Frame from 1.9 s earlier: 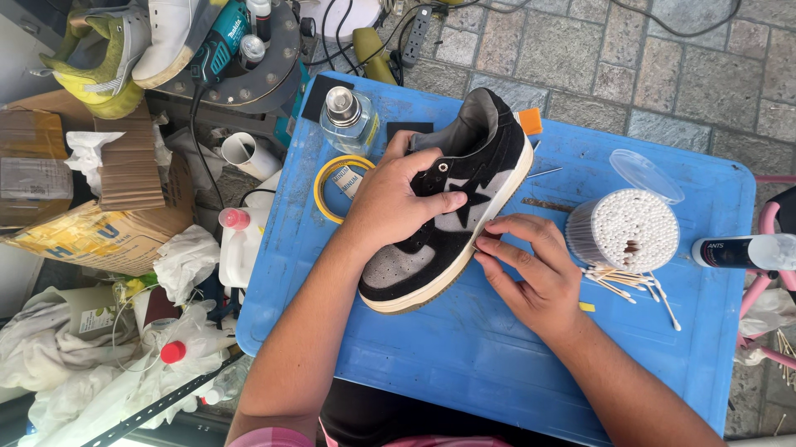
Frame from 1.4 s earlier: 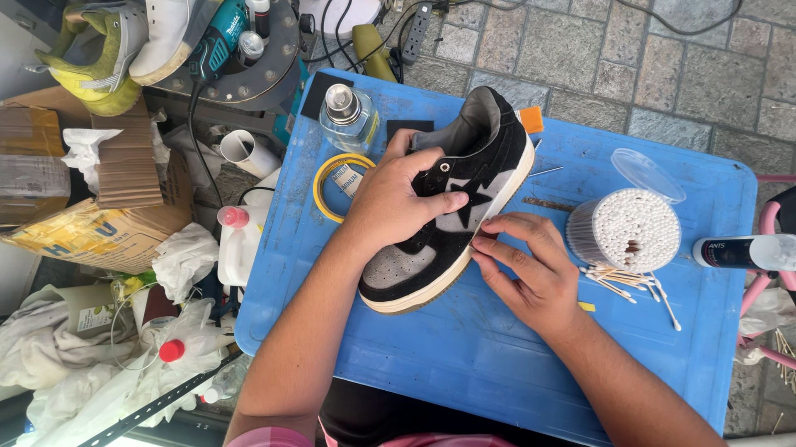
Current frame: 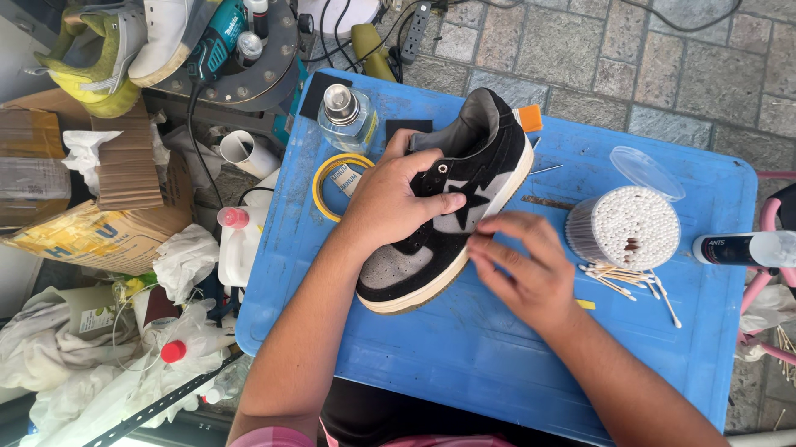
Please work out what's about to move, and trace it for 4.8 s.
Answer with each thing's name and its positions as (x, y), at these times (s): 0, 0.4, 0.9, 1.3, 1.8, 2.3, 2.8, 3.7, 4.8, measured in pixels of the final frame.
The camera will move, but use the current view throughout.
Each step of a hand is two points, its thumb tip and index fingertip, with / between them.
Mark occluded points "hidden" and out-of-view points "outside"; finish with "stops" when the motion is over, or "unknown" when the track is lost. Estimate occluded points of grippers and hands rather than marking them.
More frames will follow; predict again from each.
small brown sandpaper piece: hidden hidden hidden hidden (486, 227) (482, 228) hidden hidden (509, 243)
left hand: (463, 206)/(450, 161) (463, 208)/(449, 166) (464, 211)/(450, 167) (462, 209)/(448, 166) (462, 208)/(448, 165) (464, 209)/(449, 165) (464, 211)/(449, 168) (462, 210)/(449, 166) (445, 193)/(450, 154)
right hand: (469, 254)/(471, 241) (466, 263)/(468, 251) (467, 261)/(469, 248) (473, 254)/(473, 241) (479, 250)/(485, 235) (474, 247)/(478, 234) (470, 255)/(474, 243) (461, 267)/(466, 252) (502, 251)/(509, 232)

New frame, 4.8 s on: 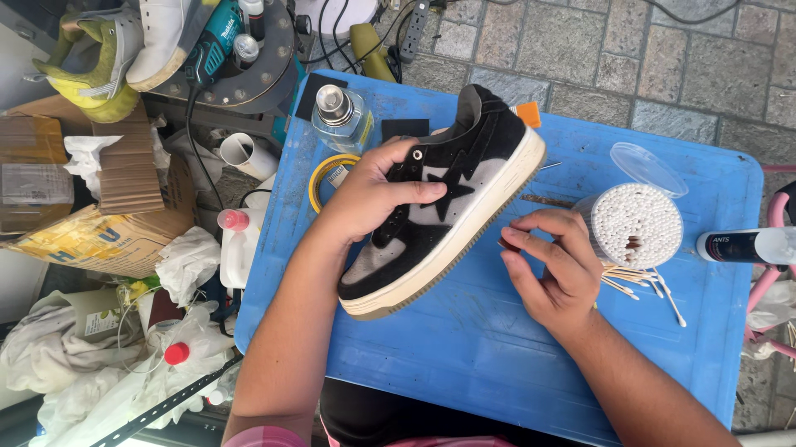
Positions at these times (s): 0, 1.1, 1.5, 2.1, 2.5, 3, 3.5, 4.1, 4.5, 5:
black and grey star sneaker: (445, 205) (458, 204) (462, 200) (472, 205) (472, 201) stops
small brown sandpaper piece: (509, 242) (472, 310) (511, 252) (496, 262) (493, 254) hidden hidden (489, 263) (496, 261) (505, 259)
left hand: (443, 193)/(448, 153) (453, 201)/(461, 167) (462, 197)/(458, 157) (481, 195)/(455, 165) (484, 194)/(465, 162) (485, 191)/(462, 158) stops
right hand: (501, 250)/(509, 231) (464, 322)/(443, 272) (506, 263)/(518, 245) (494, 274)/(501, 258) (488, 269)/(493, 257) (488, 275)/(490, 268) (482, 277)/(485, 272) (484, 277)/(486, 270) (476, 284)/(479, 275) (479, 287)/(480, 278)

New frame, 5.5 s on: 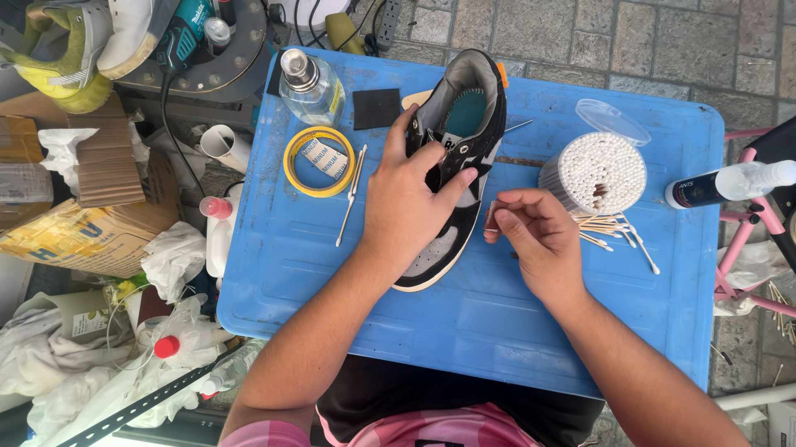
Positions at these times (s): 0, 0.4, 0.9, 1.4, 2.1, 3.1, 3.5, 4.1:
black and grey star sneaker: (453, 169) (454, 161) (434, 164) stops
small brown sandpaper piece: (491, 223) (489, 219) (497, 216) (466, 213) hidden hidden (458, 216) (455, 212)
left hand: (473, 175)/(445, 157) (470, 244)/(448, 212) (424, 198)/(394, 190) (437, 202)/(409, 199) (439, 205)/(409, 200) (442, 206)/(412, 200) (437, 202)/(409, 201) (431, 196)/(404, 195)
right hand: (504, 216)/(501, 199) (500, 218)/(500, 196) (510, 218)/(511, 205) (467, 223)/(470, 212) (461, 232)/(458, 224) (456, 234)/(457, 228) (454, 236)/(453, 226) (455, 233)/(451, 220)

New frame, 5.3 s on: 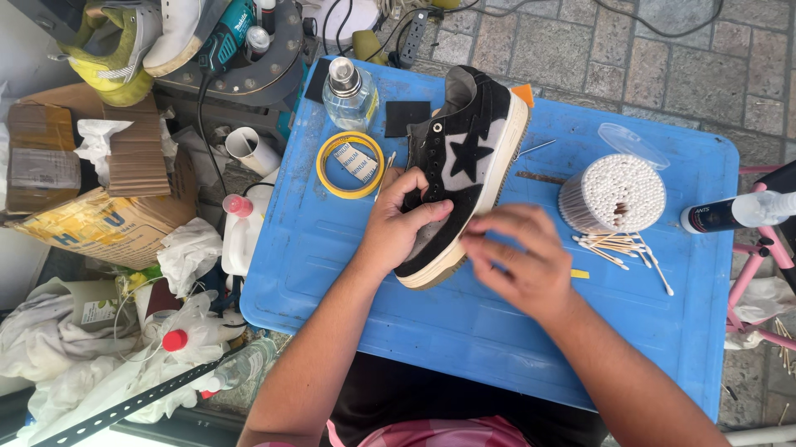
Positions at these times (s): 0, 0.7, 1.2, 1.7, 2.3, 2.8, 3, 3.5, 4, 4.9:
left hand: (451, 207)/(424, 204) (451, 206)/(425, 200) (450, 204)/(426, 192) (450, 205)/(428, 193) (448, 205)/(426, 195) (454, 207)/(431, 194) (455, 207)/(431, 192) (462, 207)/(439, 190) stops
right hand: (468, 250)/(464, 242) (471, 242)/(472, 231) (464, 255)/(460, 246) (501, 234)/(506, 232) (491, 231)/(499, 220) (472, 242)/(476, 231) (463, 258)/(465, 243) (462, 265)/(460, 251) (464, 261)/(463, 249) (466, 258)/(469, 250)

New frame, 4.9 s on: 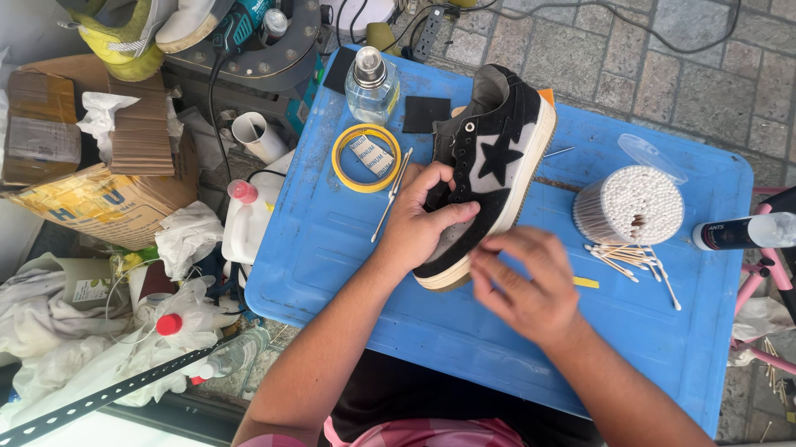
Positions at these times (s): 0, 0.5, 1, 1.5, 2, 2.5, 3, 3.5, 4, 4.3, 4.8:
small brown sandpaper piece: hidden (488, 234) hidden hidden hidden (497, 224) (502, 223) (507, 222) (502, 219) (506, 228) (512, 241)
left hand: (476, 210)/(454, 193) (475, 209)/(455, 194) (476, 209)/(454, 192) (478, 211)/(457, 194) (475, 209)/(455, 192) (471, 209)/(450, 196) (465, 208)/(447, 193) (462, 206)/(450, 193) (463, 205)/(446, 195) (471, 218)/(447, 201) (480, 226)/(456, 203)
right hand: (475, 260)/(480, 252) (477, 252)/(482, 243) (463, 269)/(467, 260) (485, 250)/(484, 242) (475, 266)/(475, 256) (489, 240)/(495, 231) (469, 263)/(473, 256) (509, 234)/(517, 222) (493, 240)/(504, 214) (511, 241)/(514, 228) (509, 261)/(520, 234)

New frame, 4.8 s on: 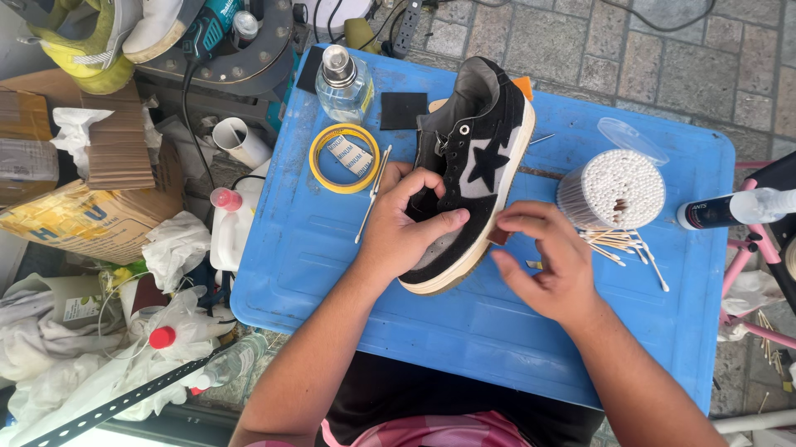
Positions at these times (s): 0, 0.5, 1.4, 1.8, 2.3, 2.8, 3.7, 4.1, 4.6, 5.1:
small brown sandpaper piece: (499, 233) (498, 229) (487, 240) (485, 236) (475, 248) (483, 237) (472, 251) (486, 234) (486, 237) (477, 244)
right hand: (497, 253)/(506, 225) (501, 232)/(495, 219) (491, 252)/(483, 246) (488, 248)/(481, 241) (486, 258)/(475, 248) (496, 252)/(479, 241) (486, 263)/(472, 251) (492, 252)/(481, 239) (496, 253)/(481, 243) (488, 258)/(476, 248)

